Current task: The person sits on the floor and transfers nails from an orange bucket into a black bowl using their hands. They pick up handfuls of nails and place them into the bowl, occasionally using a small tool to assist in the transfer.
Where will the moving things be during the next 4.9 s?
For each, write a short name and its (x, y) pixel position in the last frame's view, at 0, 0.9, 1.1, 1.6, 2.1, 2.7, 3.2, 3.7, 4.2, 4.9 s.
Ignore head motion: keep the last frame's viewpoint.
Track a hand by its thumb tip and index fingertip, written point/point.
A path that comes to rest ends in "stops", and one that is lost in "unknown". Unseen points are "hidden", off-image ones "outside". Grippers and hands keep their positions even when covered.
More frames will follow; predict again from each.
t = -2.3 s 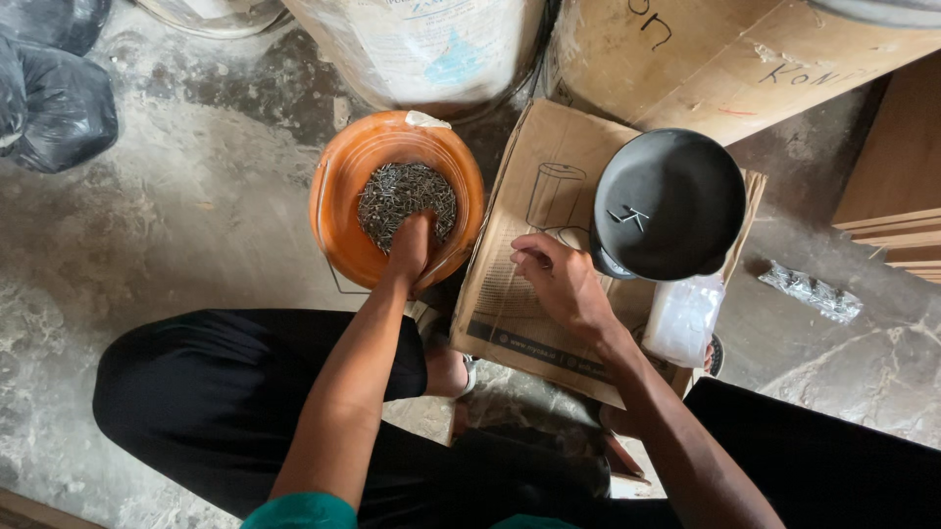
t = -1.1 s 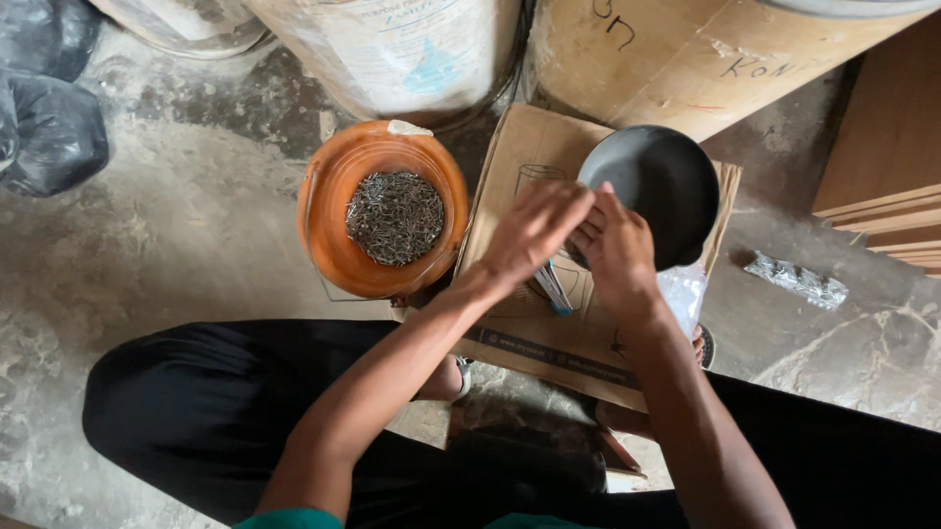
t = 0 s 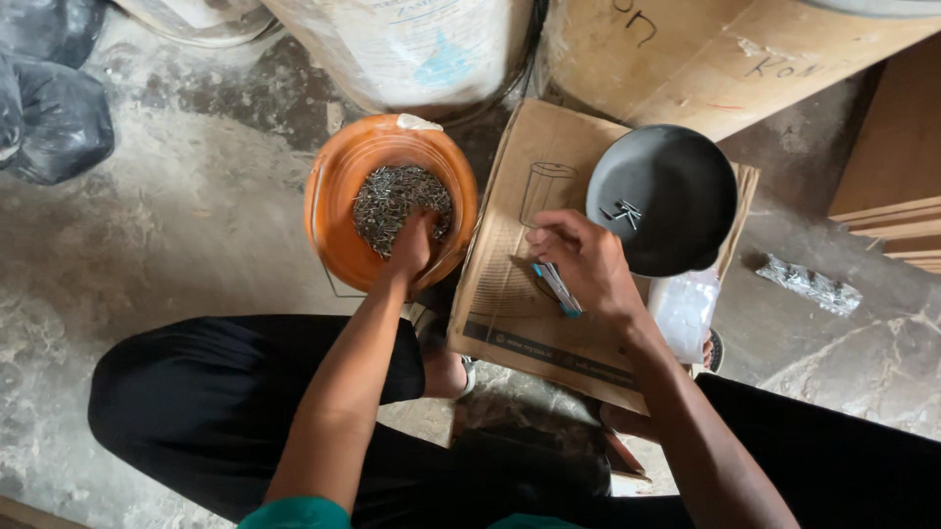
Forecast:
small bunch of steel nails: hidden hidden hidden hidden hidden hidden hidden (422, 203) (586, 182) (642, 215)
left hand: (436, 234)/(440, 220) (444, 246)/(439, 244) (438, 246)/(434, 234) (423, 241)/(427, 238) (427, 229)/(426, 228) (436, 240)/(435, 241) (436, 235)/(438, 237) (421, 218)/(428, 203) (577, 192)/(580, 185) (469, 181)/(472, 166)
right hand: (543, 238)/(532, 223) (527, 253)/(513, 239) (527, 252)/(514, 240) (528, 252)/(514, 244) (530, 253)/(516, 245) (526, 253)/(513, 244) (522, 255)/(506, 246) (527, 258)/(513, 249) (614, 187)/(602, 182) (694, 181)/(653, 193)

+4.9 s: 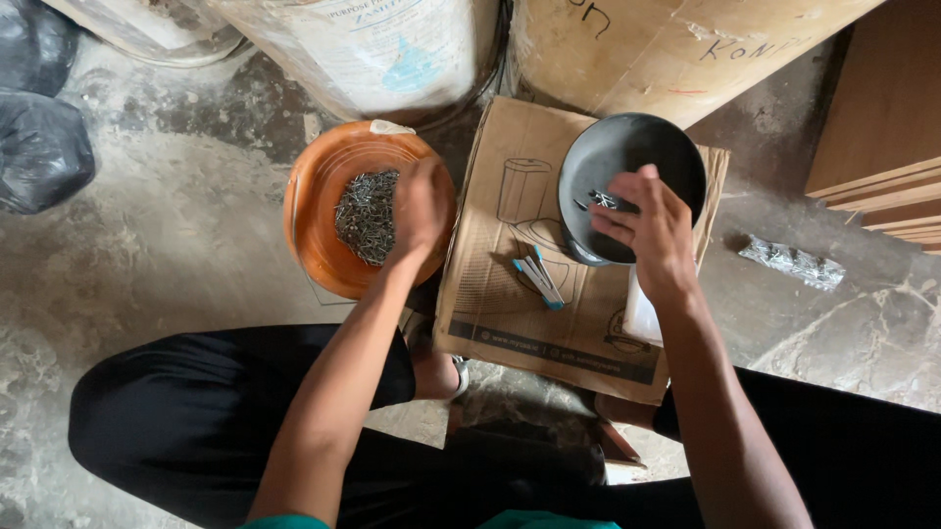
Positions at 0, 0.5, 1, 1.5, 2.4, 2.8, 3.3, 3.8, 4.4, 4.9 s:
small bunch of steel nails: hidden hidden hidden hidden hidden hidden (384, 206) (544, 186) (605, 204) hidden
left hand: (442, 179)/(444, 165) (418, 240)/(420, 222) (419, 251)/(415, 243) (423, 250)/(416, 249) (408, 234)/(406, 227) (406, 233)/(406, 227) (406, 211)/(396, 215) (538, 180)/(526, 174) (493, 165)/(488, 151) (424, 234)/(421, 214)
right hand: (652, 163)/(617, 178) (497, 242)/(485, 236) (482, 256)/(471, 250) (487, 258)/(474, 249) (491, 255)/(480, 247) (492, 256)/(480, 249) (493, 257)/(482, 249) (561, 182)/(545, 189) (639, 167)/(617, 176) (520, 222)/(508, 214)

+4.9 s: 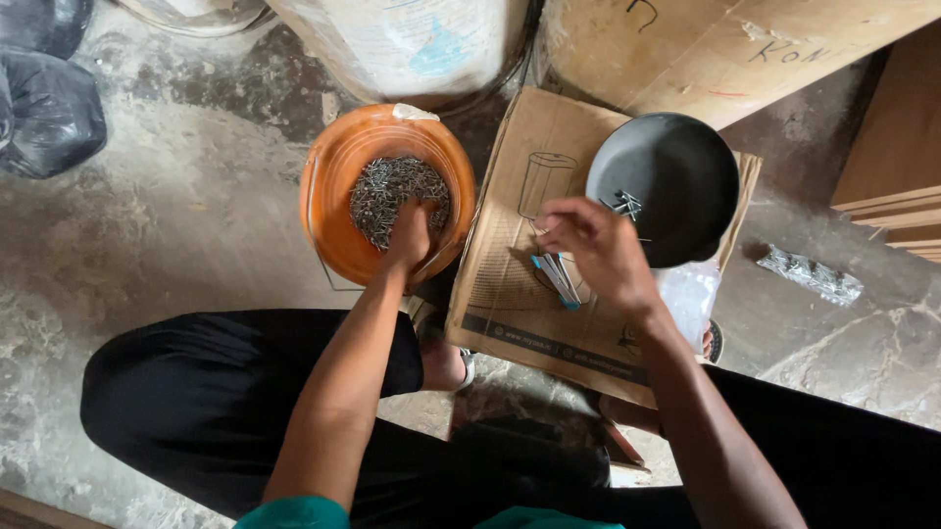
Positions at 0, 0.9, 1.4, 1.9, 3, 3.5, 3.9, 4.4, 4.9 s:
small bunch of steel nails: hidden hidden hidden hidden (464, 150) (633, 204) (640, 210) hidden hidden
left hand: (440, 226)/(439, 206) (437, 248)/(439, 250) (436, 239)/(439, 234) (438, 242)/(435, 238) (470, 155)/(472, 159) (631, 215)/(644, 205) (485, 150)/(488, 151) (436, 230)/(439, 205) (434, 245)/(430, 231)
right hand: (552, 224)/(539, 214) (505, 258)/(490, 249) (509, 258)/(496, 249) (510, 258)/(497, 250) (544, 237)/(526, 227) (667, 181)/(622, 187) (674, 181)/(648, 191) (558, 211)/(546, 205) (507, 243)/(502, 239)

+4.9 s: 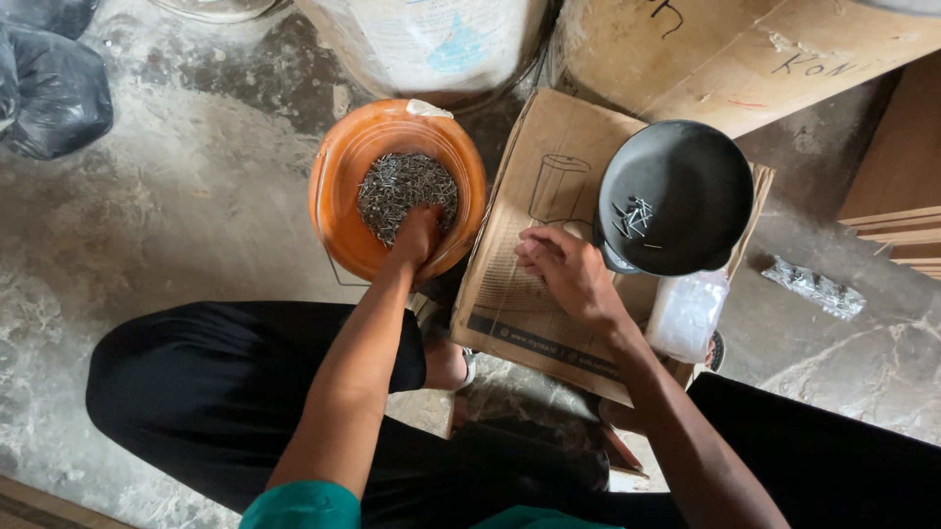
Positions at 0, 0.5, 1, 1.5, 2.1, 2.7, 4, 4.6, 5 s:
small bunch of steel nails: hidden hidden hidden (421, 199) (513, 150) (652, 206) (636, 215) hidden hidden
left hand: (442, 242)/(438, 228) (445, 228)/(442, 226) (444, 236)/(443, 219) (431, 222)/(435, 212) (509, 163)/(530, 139) (601, 183)/(607, 163) (435, 236)/(433, 229) (441, 236)/(438, 232) (443, 236)/(442, 232)
right hand: (523, 243)/(517, 238) (530, 244)/(521, 237) (533, 244)/(523, 240) (535, 245)/(523, 240) (561, 225)/(551, 216) (683, 180)/(648, 188) (529, 235)/(524, 233) (526, 239)/(518, 240) (526, 244)/(515, 241)

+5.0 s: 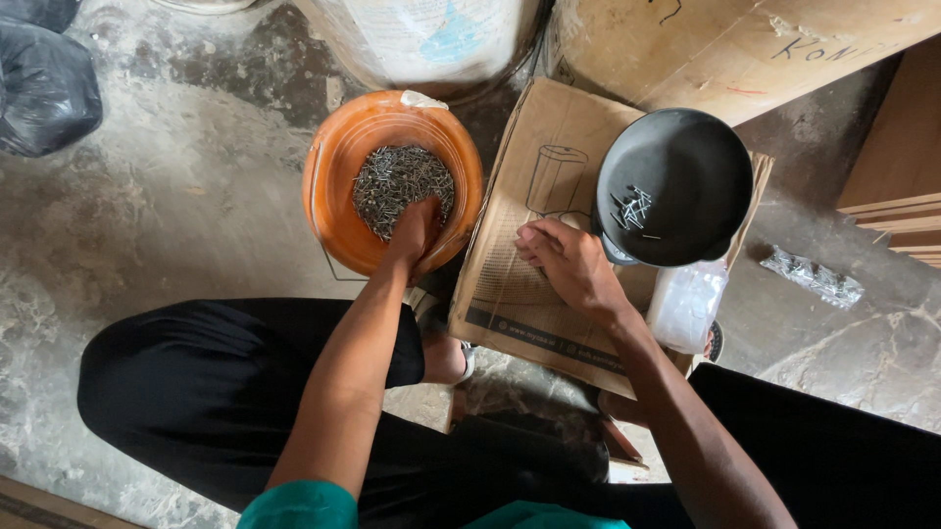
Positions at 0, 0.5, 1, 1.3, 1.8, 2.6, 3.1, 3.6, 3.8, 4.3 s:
small bunch of steel nails: hidden hidden hidden hidden hidden (465, 155) (652, 204) (660, 196) hidden hidden
left hand: (440, 231)/(439, 227) (446, 229)/(445, 229) (444, 230)/(438, 224) (447, 230)/(438, 215) (436, 229)/(439, 225) (454, 161)/(466, 158) (632, 200)/(662, 180) (451, 152)/(452, 150) (437, 206)/(438, 191) (437, 228)/(430, 215)
right hand: (524, 237)/(513, 235) (530, 231)/(519, 233) (531, 229)/(522, 232) (528, 232)/(520, 233) (533, 234)/(523, 237) (551, 232)/(537, 227) (676, 174)/(640, 181) (694, 171)/(661, 184) (624, 197)/(608, 190) (527, 224)/(521, 220)

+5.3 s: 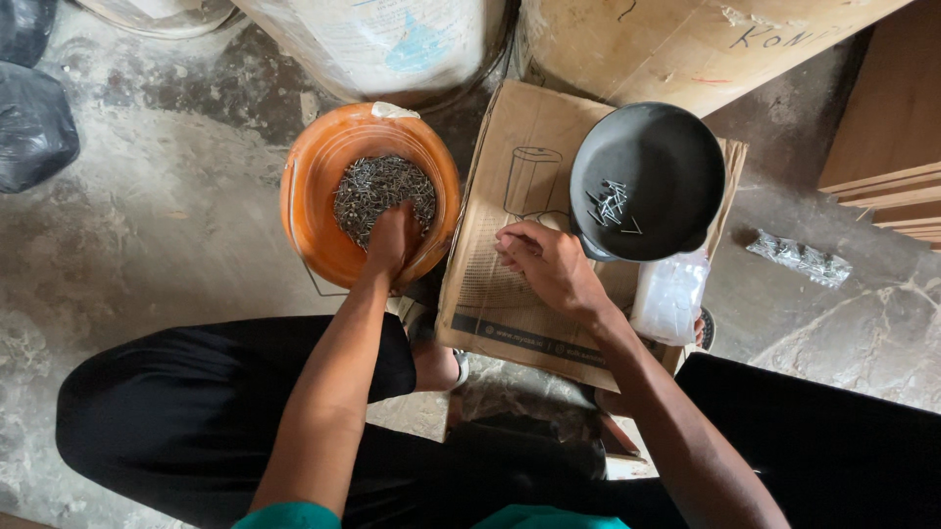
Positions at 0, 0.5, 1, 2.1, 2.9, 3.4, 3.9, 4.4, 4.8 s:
small bunch of steel nails: hidden (404, 177) (591, 185) (614, 193) hidden hidden hidden hidden hidden
small bunch of steel nails: hidden hidden hidden hidden hidden hidden (377, 184) (542, 151) (621, 195)
left hand: (420, 234)/(414, 229) (409, 183)/(411, 189) (594, 189)/(589, 185) (413, 230)/(398, 213) (398, 226)/(404, 217) (390, 219)/(393, 216) (391, 204)/(389, 186) (535, 163)/(543, 153) (554, 179)/(570, 161)
right hand: (506, 243)/(496, 241) (505, 240)/(495, 236) (612, 169)/(590, 165) (533, 213)/(521, 198) (512, 234)/(498, 224) (514, 235)/(499, 227) (509, 242)/(494, 236) (567, 192)/(557, 177) (653, 162)/(617, 171)

